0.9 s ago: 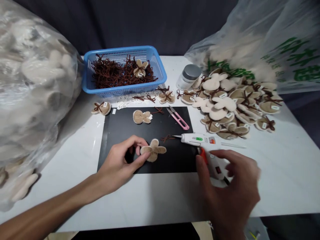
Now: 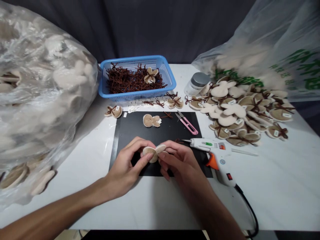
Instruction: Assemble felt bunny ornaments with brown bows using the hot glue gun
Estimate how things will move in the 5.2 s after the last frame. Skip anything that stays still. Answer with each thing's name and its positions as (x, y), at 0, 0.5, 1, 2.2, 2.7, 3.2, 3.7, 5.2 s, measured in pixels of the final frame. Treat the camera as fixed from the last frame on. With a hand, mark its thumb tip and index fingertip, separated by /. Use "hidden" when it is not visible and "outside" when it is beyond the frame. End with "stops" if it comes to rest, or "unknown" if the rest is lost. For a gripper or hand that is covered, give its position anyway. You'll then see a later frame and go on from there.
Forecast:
tan felt bunny: (154, 153) (153, 154) (154, 155) (153, 152) (156, 152) (155, 152) (155, 153) (150, 145)
left hand: (154, 152)/(156, 151) (155, 151)/(156, 151) (155, 153)/(157, 153) (152, 151)/(151, 150) (153, 155)/(151, 153) (156, 155)/(150, 152) (154, 155)/(149, 153) (148, 148)/(144, 138)
right hand: (156, 151)/(156, 154) (156, 154)/(153, 153) (156, 151)/(157, 155) (162, 153)/(160, 152) (154, 155)/(153, 146) (154, 158)/(152, 148) (156, 152)/(153, 150) (149, 156)/(149, 157)

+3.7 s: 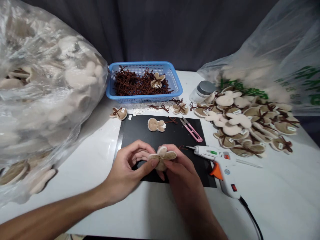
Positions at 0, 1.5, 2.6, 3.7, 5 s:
tan felt bunny: (162, 157) (156, 149) (159, 156) (153, 153) (154, 156)
left hand: (161, 159)/(155, 157) (153, 152)/(150, 141) (155, 156)/(156, 149) (156, 148)/(149, 149) (161, 164)/(150, 150)
right hand: (163, 157)/(159, 154) (155, 160)/(155, 162) (162, 158)/(162, 155) (158, 161)/(163, 160) (160, 163)/(155, 164)

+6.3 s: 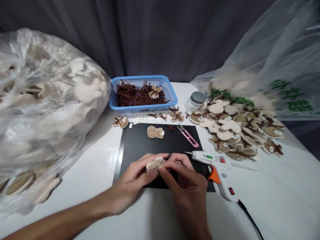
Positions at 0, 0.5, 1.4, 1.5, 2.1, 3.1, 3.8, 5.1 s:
left hand: (160, 167)/(170, 157) (158, 162)/(164, 158) (161, 167)/(159, 155) (161, 166)/(156, 160) (159, 162)/(158, 159) (163, 168)/(159, 164) (159, 168)/(157, 161) (161, 165)/(161, 165)
right hand: (160, 165)/(158, 169) (159, 165)/(156, 168) (171, 167)/(166, 156) (170, 166)/(167, 159) (159, 164)/(160, 161) (161, 166)/(161, 162) (159, 167)/(159, 164) (162, 160)/(164, 165)

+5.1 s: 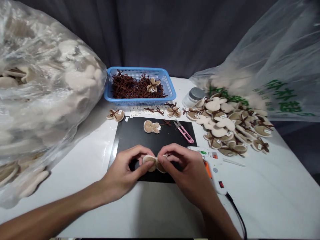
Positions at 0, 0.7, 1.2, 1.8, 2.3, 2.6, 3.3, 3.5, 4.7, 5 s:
tan felt bunny: (154, 163) (150, 164) (151, 161) (151, 159) (145, 155) (149, 152) (152, 153) (150, 153) (150, 155) (155, 156)
left hand: (156, 161)/(155, 161) (153, 160)/(153, 157) (154, 161)/(154, 156) (156, 158)/(155, 156) (148, 148)/(150, 151) (156, 163)/(154, 150) (154, 158)/(154, 146) (153, 156)/(154, 148) (154, 153)/(152, 151) (156, 154)/(151, 152)
right hand: (157, 155)/(159, 160) (157, 162)/(159, 172) (155, 159)/(158, 168) (156, 158)/(159, 168) (152, 160)/(150, 168) (154, 156)/(154, 163) (154, 156)/(156, 164) (153, 156)/(155, 164) (158, 152)/(156, 146) (158, 156)/(151, 147)

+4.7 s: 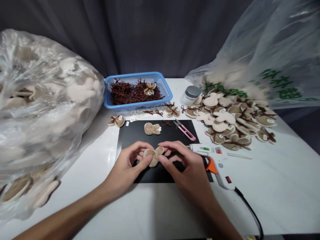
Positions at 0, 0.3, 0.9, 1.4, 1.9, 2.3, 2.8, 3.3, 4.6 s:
white hot glue gun with orange trigger: (214, 156) (214, 156) (214, 156) (214, 156) (214, 156) (214, 156) (219, 156) (208, 161) (209, 162)
tan felt bunny: (154, 156) (158, 157) (156, 157) (164, 156) (163, 157) (163, 157) (164, 153) stops
left hand: (156, 154)/(155, 152) (159, 155)/(154, 153) (157, 154)/(151, 155) (157, 170)/(166, 158) (159, 165)/(165, 158) (155, 171)/(166, 162) (152, 176)/(166, 165) (154, 178)/(168, 166) (157, 179)/(169, 167)
right hand: (160, 153)/(158, 147) (161, 156)/(153, 148) (165, 151)/(161, 148) (174, 157)/(167, 152) (168, 159)/(161, 152) (206, 162)/(225, 158) (205, 163)/(226, 167) (196, 172)/(208, 174) (198, 174)/(212, 177)

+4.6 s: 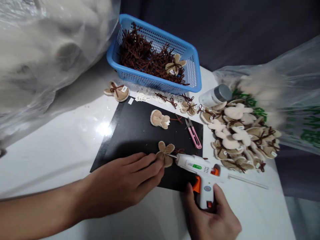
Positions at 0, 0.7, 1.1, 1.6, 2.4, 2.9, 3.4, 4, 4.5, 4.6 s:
white hot glue gun with orange trigger: (204, 173) (205, 176) (205, 175) (211, 184) (216, 178) (213, 176) (214, 177) (204, 175) stops
tan felt bunny: (165, 154) (166, 154) (166, 154) (166, 154) (163, 152) (160, 148) (163, 149) stops
left hand: (147, 181)/(164, 170) (142, 179)/(167, 167) (141, 179)/(166, 167) (142, 179)/(167, 166) (142, 177)/(164, 164) (141, 177)/(159, 162) (141, 175)/(163, 162) stops
right hand: (189, 182)/(199, 186) (190, 183)/(200, 192) (190, 183)/(201, 191) (195, 184)/(200, 199) (199, 184)/(214, 187) (201, 185)/(213, 185) (195, 184)/(212, 182) (190, 184)/(206, 182) stops

